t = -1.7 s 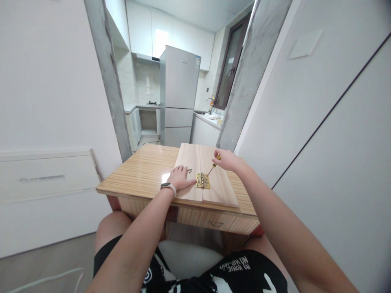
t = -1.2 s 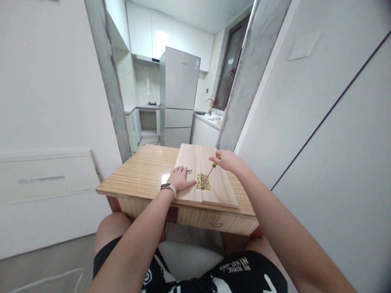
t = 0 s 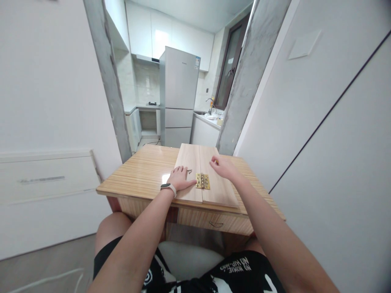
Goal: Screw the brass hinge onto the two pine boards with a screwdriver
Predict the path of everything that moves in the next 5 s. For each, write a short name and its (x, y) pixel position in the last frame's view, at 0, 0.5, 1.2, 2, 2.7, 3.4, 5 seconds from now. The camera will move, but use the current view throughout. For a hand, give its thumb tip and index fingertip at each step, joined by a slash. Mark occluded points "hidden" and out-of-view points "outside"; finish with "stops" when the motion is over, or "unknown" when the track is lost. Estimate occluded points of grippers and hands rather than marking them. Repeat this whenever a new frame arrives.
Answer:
yellow and black screwdriver: (216, 163) (208, 174) (192, 169) (213, 165) (204, 170) (198, 168) (198, 175)
right hand: (213, 164)/(212, 164) (209, 179)/(207, 178) (192, 170)/(191, 170) (216, 147)/(216, 158) (207, 152)/(206, 163) (199, 150)/(197, 159) (197, 146)/(199, 160)

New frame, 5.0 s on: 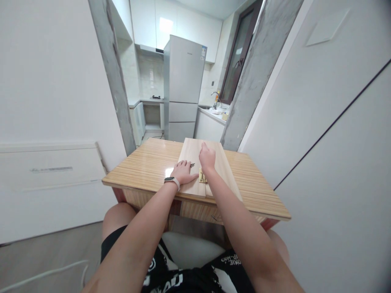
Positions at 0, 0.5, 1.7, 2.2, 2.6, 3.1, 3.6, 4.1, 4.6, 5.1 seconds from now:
yellow and black screwdriver: (202, 169) (206, 162) hidden (205, 168) stops
right hand: (202, 140)/(203, 154) (206, 140)/(204, 153) (210, 142)/(205, 154) (207, 139)/(205, 153) (197, 142)/(200, 156) (200, 140)/(198, 152) (190, 148)/(199, 158) (201, 141)/(198, 154) (195, 143)/(199, 155) (203, 141)/(201, 156)

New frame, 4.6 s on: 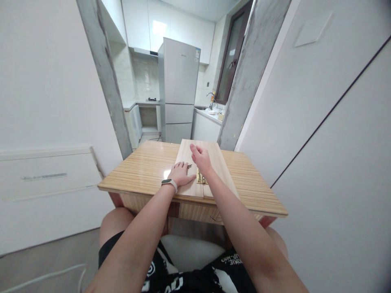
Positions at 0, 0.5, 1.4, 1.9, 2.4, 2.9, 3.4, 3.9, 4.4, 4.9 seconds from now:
yellow and black screwdriver: (199, 169) (199, 168) (200, 167) (201, 163) (201, 159) (201, 168) (201, 168) (200, 164) stops
right hand: (190, 144)/(195, 156) (198, 142)/(197, 156) (191, 143)/(195, 157) (198, 142)/(196, 157) (194, 146)/(199, 157) (192, 147)/(196, 159) (193, 156)/(201, 156) (198, 164)/(201, 163) (196, 161)/(202, 159) (193, 160)/(201, 156)

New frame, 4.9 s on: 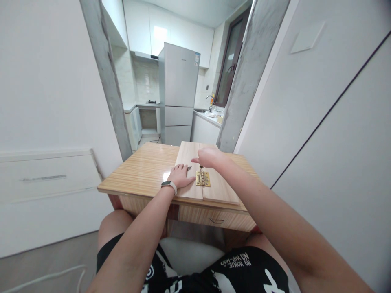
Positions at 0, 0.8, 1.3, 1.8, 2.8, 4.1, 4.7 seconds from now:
right hand: (192, 162)/(200, 159) (193, 162)/(200, 159) (200, 167)/(199, 164) (195, 162)/(201, 161) (202, 167)/(200, 164) (197, 163)/(201, 161) (194, 162)/(203, 161)

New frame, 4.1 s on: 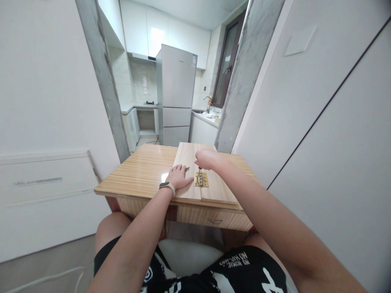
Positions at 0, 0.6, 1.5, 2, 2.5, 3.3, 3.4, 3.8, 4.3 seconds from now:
yellow and black screwdriver: (200, 168) (201, 167) (201, 167) (200, 168) (199, 166) (199, 165) (199, 164) (200, 167) (198, 159)
right hand: (195, 163)/(199, 162) (192, 162)/(201, 161) (195, 161)/(201, 160) (195, 166)/(199, 161) (199, 164)/(198, 160) (200, 166)/(198, 162) (196, 166)/(199, 162) (199, 163)/(198, 159) (199, 158)/(196, 153)

